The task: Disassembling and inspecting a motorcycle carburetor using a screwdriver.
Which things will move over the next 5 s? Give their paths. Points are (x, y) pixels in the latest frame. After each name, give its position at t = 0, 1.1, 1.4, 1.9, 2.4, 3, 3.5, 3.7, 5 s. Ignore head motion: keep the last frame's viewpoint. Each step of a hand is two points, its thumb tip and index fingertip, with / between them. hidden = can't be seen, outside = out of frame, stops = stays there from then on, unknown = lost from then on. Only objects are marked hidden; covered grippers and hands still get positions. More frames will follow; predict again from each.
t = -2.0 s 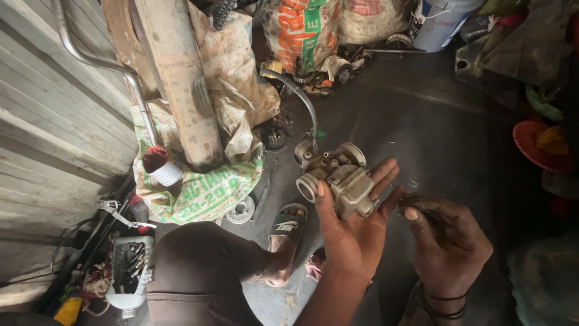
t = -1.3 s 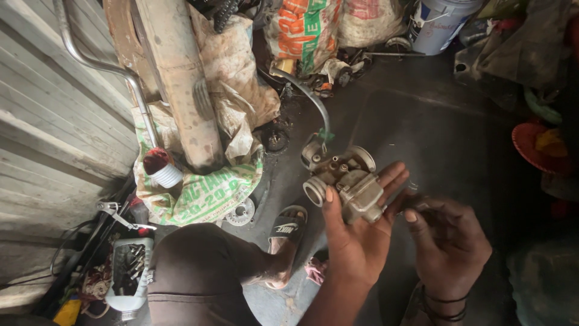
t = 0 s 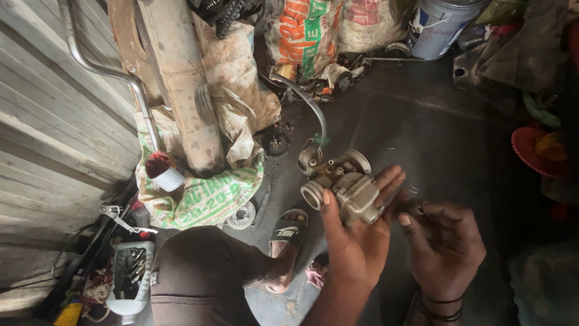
metal carburetor with cable: (343, 185) (337, 186) (341, 186) (340, 184) (342, 186) (336, 184) (329, 184) (322, 184) (318, 186)
small throttle slide with needle: (413, 208) (412, 207) (411, 207) (421, 209) (418, 206) (415, 213) (422, 219) (408, 230) (409, 235)
left hand: (319, 195)/(372, 166) (316, 196)/(361, 164) (318, 195)/(366, 163) (317, 195)/(364, 161) (318, 196)/(367, 161) (312, 195)/(357, 157) (305, 193)/(349, 156) (297, 194)/(344, 155) (290, 200)/(338, 150)
right hand: (405, 216)/(426, 207) (411, 216)/(425, 205) (401, 217)/(425, 205) (413, 213)/(427, 206) (409, 214)/(434, 202) (411, 217)/(424, 210) (418, 221)/(430, 220) (403, 235)/(412, 227) (407, 239)/(415, 231)

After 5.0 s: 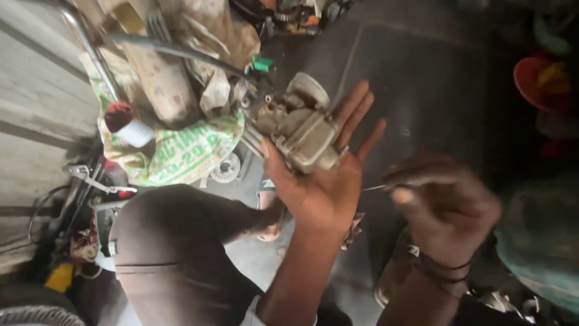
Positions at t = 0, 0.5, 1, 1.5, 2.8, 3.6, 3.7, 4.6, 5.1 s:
small throttle slide with needle: (401, 182) (387, 179) (416, 181) (394, 176) (464, 160) (386, 172) (380, 172) (382, 171) (385, 173)
left hand: (261, 146)/(321, 84) (259, 143)/(325, 82) (261, 149)/(326, 84) (263, 148)/(331, 82) (271, 135)/(323, 88) (258, 142)/(319, 84) (256, 141)/(317, 82) (252, 150)/(307, 83) (257, 147)/(317, 80)
right hand: (398, 187)/(408, 178) (383, 186)/(393, 178) (417, 185)/(427, 178) (392, 180)/(403, 175) (491, 156)/(469, 160) (389, 173)/(399, 163) (382, 173)/(392, 165) (374, 179)/(404, 166) (376, 177)/(408, 169)

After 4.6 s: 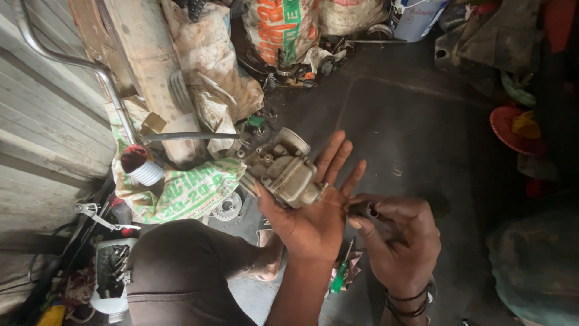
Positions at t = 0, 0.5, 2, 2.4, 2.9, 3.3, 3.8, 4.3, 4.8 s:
metal carburetor with cable: (282, 171) (287, 171) (287, 175) (294, 174) (298, 176) (304, 173) (305, 174) (299, 174) (297, 175)
small throttle slide with needle: (364, 209) (367, 211) (369, 217) (386, 216) (366, 219) (363, 210) (362, 212) (363, 217) (359, 214)
left hand: (253, 191)/(299, 136) (257, 189)/(307, 133) (256, 191)/(307, 141) (264, 187)/(316, 142) (267, 187)/(320, 145) (275, 180)/(328, 144) (271, 182)/(333, 142) (268, 183)/(320, 143) (268, 185)/(319, 146)
right hand: (357, 216)/(381, 205) (360, 214)/(385, 208) (360, 221)/(377, 220) (380, 213)/(394, 215) (366, 216)/(374, 214) (359, 216)/(375, 206) (362, 213)/(377, 208) (366, 218)/(374, 211) (362, 219)/(367, 207)

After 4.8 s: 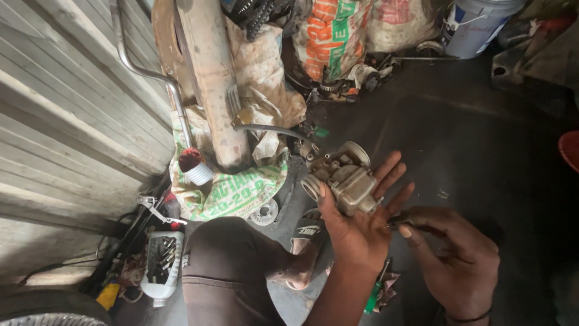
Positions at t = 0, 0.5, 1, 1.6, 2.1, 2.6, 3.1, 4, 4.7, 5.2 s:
metal carburetor with cable: (342, 179) (344, 180) (339, 178) (341, 182) (346, 184) (347, 180) (350, 176) (324, 158) (310, 166) (336, 191)
small throttle slide with needle: (400, 222) (397, 222) (407, 221) (500, 224) (498, 247) (484, 257) (476, 263) (434, 243) hidden hidden
green-handled screwdriver: (377, 290) (377, 290) (377, 290) (377, 290) (377, 290) (377, 290) (377, 290) hidden hidden (419, 211)
left hand: (315, 185)/(365, 154) (317, 186)/(367, 154) (311, 185)/(362, 153) (315, 189)/(358, 158) (326, 188)/(364, 162) (333, 185)/(358, 164) (333, 176)/(362, 162) (309, 160)/(340, 144) (303, 168)/(328, 154) (335, 183)/(356, 182)
right hand: (403, 228)/(409, 216) (392, 232)/(406, 214) (403, 229)/(411, 218) (529, 223)/(530, 221) (495, 242)/(493, 245) (478, 256)/(477, 261) (466, 267)/(482, 267) (300, 283)/(304, 277) (384, 231)/(380, 214) (434, 228)/(424, 188)

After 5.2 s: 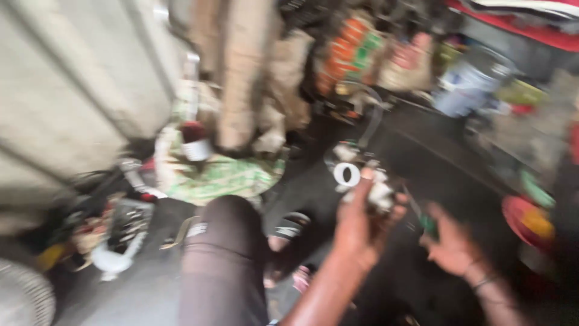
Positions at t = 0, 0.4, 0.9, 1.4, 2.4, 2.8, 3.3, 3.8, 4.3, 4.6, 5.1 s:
metal carburetor with cable: (362, 181) (386, 199) (388, 195) (388, 194) (384, 191) (381, 191) (382, 192) (386, 192) (389, 195) (382, 199) (386, 194)
green-handled screwdriver: (425, 220) (449, 268) (444, 272) (444, 269) (446, 261) (442, 252) (442, 268) (443, 280) (439, 292) (439, 276) (446, 276)
left hand: (366, 173)/(382, 178) (378, 194)/(399, 196) (383, 193)/(401, 195) (385, 192)/(401, 195) (390, 192)/(394, 191) (387, 190)/(392, 189) (384, 188)/(393, 189) (386, 195)/(393, 193) (391, 203)/(397, 200) (385, 204)/(391, 203) (393, 201)/(395, 197)
right hand: (423, 241)/(423, 204) (461, 310)/(453, 266) (448, 312)/(447, 271) (448, 311)/(449, 272) (451, 305)/(450, 265) (441, 304)/(436, 263) (442, 305)/(455, 275) (463, 313)/(447, 286) (449, 323)/(438, 302) (439, 307)/(433, 284) (447, 302)/(440, 279)

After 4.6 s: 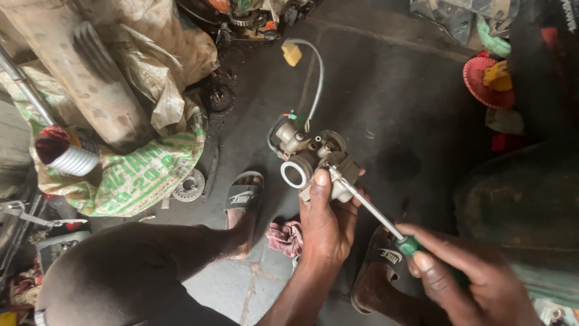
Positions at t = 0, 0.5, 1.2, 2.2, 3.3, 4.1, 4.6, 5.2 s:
metal carburetor with cable: (317, 163) (316, 159) (345, 163) (368, 167) (360, 163) (333, 155) (329, 168) (353, 178)
green-handled screwdriver: (404, 242) (410, 241) (404, 262) (408, 271) (392, 259) (354, 224) (349, 210) (449, 205)
left hand: (319, 172)/(330, 160) (325, 168)/(330, 155) (338, 166)/(360, 163) (366, 173)/(383, 166) (351, 167)/(380, 173) (323, 149)/(355, 169) (328, 168)/(333, 185) (339, 174)/(367, 188)
right hand: (416, 263)/(405, 234) (423, 256)/(411, 227) (410, 268)/(383, 244) (407, 253)/(385, 244) (391, 247)/(380, 246) (351, 190)/(335, 194) (359, 201)/(347, 186) (432, 184)/(423, 165)

